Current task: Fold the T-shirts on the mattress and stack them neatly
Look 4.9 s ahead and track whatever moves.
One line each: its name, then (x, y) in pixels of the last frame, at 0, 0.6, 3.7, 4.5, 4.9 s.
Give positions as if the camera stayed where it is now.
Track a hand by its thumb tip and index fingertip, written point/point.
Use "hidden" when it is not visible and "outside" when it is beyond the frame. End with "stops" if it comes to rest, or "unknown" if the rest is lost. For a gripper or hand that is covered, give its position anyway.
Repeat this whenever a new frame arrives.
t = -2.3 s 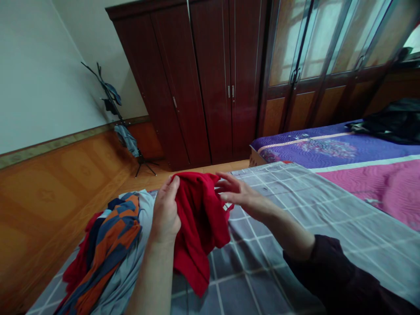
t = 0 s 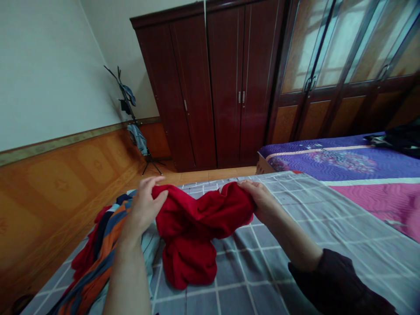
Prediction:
red printed T-shirt: (199, 226) (199, 230) (223, 270) (223, 243) (220, 235)
left hand: (168, 190)/(166, 179) (182, 195)/(183, 198) outside (197, 205)/(193, 199) (196, 204)/(193, 198)
right hand: (235, 184)/(241, 191) (223, 205)/(228, 208) outside (244, 182)/(248, 182) (245, 177)/(246, 180)

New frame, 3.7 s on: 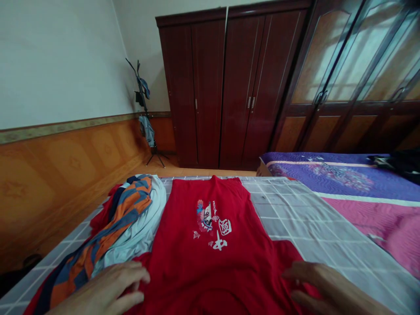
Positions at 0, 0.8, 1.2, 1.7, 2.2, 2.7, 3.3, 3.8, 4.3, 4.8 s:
red printed T-shirt: (211, 245) (215, 226) (213, 220) stops
left hand: (135, 298)/(145, 285) (196, 195)/(193, 189) (195, 193)/(193, 188) (178, 180)/(175, 178) (172, 177)/(171, 179) (175, 180)/(171, 179) (174, 181)/(173, 182) (173, 179)/(172, 178) (178, 179)/(175, 174) (214, 192)/(210, 183)
right hand: (298, 294)/(285, 283) (241, 181)/(244, 181) (242, 176)/(243, 179) (241, 177)/(242, 183) (243, 178)/(242, 181) (241, 180)/(241, 183) (242, 178)/(243, 180) (224, 184)/(228, 178) (226, 183)/(230, 178) (218, 187)/(222, 179)

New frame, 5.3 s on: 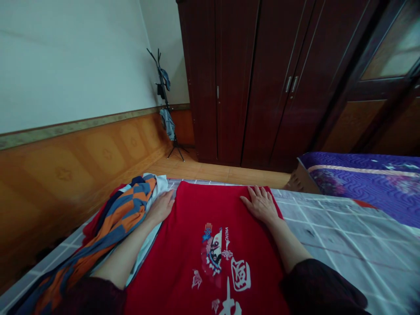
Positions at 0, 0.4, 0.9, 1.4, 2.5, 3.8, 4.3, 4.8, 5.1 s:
red printed T-shirt: (218, 255) (217, 257) (218, 255) (217, 256) (219, 257) (220, 267) (220, 267) (208, 296) (209, 303)
left hand: (172, 200)/(175, 191) (170, 208)/(172, 201) (176, 206)/(177, 202) (177, 204)/(182, 202) (170, 203)/(175, 202) (195, 214)/(189, 200) (194, 218)/(190, 202) outside unknown
right hand: (242, 197)/(249, 187) (243, 197)/(249, 188) (244, 196)/(251, 188) (246, 196)/(253, 188) (272, 194)/(274, 197) (246, 206)/(254, 195) outside/(329, 290) outside outside

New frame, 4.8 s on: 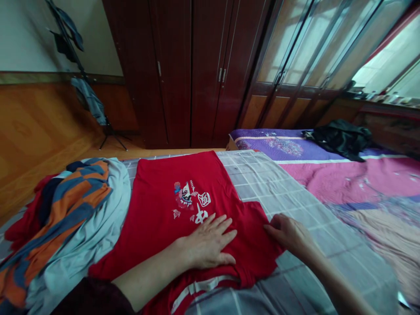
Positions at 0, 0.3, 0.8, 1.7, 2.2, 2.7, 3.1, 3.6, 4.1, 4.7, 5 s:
left hand: (239, 268)/(239, 233) (244, 286)/(246, 245) (239, 267)/(241, 271) (233, 239)/(238, 244) (225, 240)/(227, 235) (224, 232)/(232, 235) (215, 229)/(222, 234) (214, 230)/(218, 236) (213, 230)/(217, 237) stops
right hand: (267, 224)/(272, 229) (275, 215)/(278, 224) (284, 220)/(282, 215) (235, 222)/(230, 217) (243, 200)/(239, 199) (239, 198)/(234, 194) (240, 201)/(233, 193) (243, 208)/(232, 198) (236, 201)/(229, 196) (235, 197)/(232, 190) (233, 195)/(232, 190)

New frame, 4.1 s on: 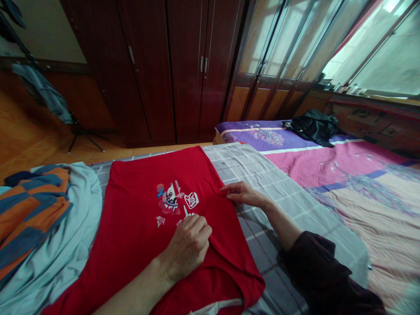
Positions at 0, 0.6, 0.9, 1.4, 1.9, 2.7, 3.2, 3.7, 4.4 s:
red printed T-shirt: (171, 222) (170, 222) (170, 222) (173, 225) (173, 225) (178, 221) (182, 225) (183, 223) (183, 222)
left hand: (202, 234)/(207, 240) (202, 238)/(206, 244) (201, 237)/(205, 244) (205, 239)/(205, 242) (181, 257)/(182, 255) outside (102, 267)/(103, 262) (99, 252)/(106, 242) (105, 244)/(107, 250)
right hand: (225, 198)/(218, 193) (224, 194)/(221, 186) (221, 192)/(221, 187) (209, 214)/(206, 192) (207, 234)/(198, 211) (182, 267)/(168, 245) (183, 268)/(168, 246) (185, 272)/(164, 255) (182, 267)/(167, 240)

